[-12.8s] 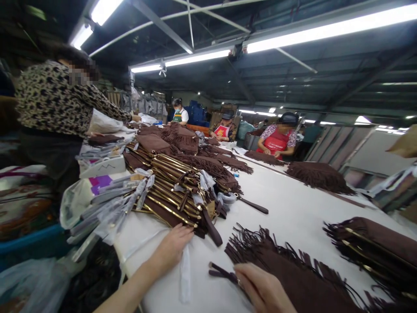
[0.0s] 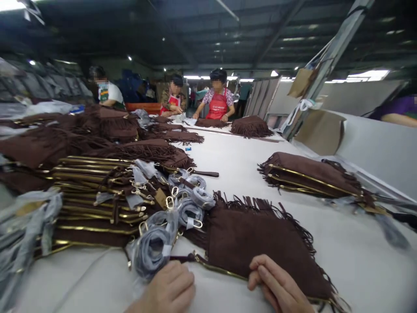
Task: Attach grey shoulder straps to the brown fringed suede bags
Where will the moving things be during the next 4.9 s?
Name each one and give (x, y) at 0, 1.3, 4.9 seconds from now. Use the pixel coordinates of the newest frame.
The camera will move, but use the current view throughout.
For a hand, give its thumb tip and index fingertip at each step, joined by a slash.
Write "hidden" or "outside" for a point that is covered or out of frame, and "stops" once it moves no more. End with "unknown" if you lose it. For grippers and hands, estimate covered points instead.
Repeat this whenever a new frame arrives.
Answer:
brown fringed suede bag: (257, 243) (265, 256) (253, 246)
right hand: (257, 266)/(248, 274) outside (295, 268)/(285, 257)

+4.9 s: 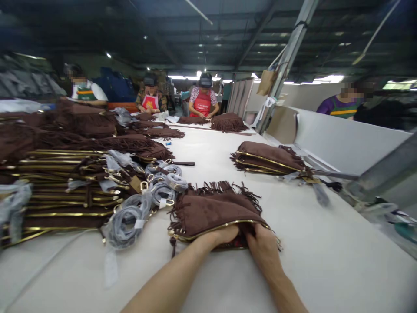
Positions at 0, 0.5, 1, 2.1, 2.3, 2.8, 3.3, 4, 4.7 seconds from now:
coiled grey shoulder strap: (128, 220) (128, 220) (140, 200) (204, 216) (203, 217) (199, 216) (199, 214) (200, 216) (202, 216)

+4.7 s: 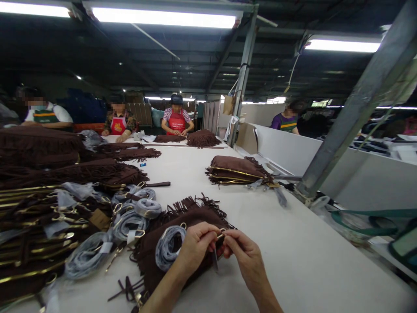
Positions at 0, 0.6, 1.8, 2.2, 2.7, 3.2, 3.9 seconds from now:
coiled grey shoulder strap: (171, 247) (172, 247) (172, 247) (172, 244) (215, 251) (176, 295) (181, 275)
left hand: (216, 233)/(220, 237) (217, 240)/(218, 231) (215, 243)/(218, 242) (174, 259)/(176, 269) (167, 254)/(168, 263) (160, 236)/(159, 247) (158, 241)/(166, 246)
right hand: (225, 237)/(222, 237) (221, 236)/(219, 241) (219, 241)/(216, 249) (173, 261)/(172, 258) (221, 285)/(216, 274) outside (180, 283)/(194, 284)

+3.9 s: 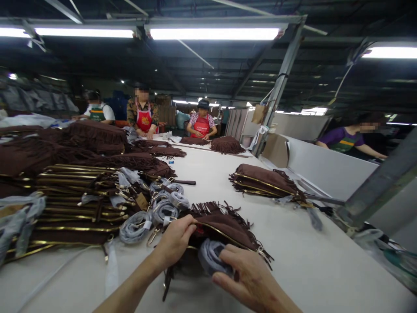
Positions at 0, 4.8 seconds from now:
brown fringed suede bag: (218, 235) (141, 162)
left hand: (196, 226)/(202, 231) (121, 167)/(124, 166)

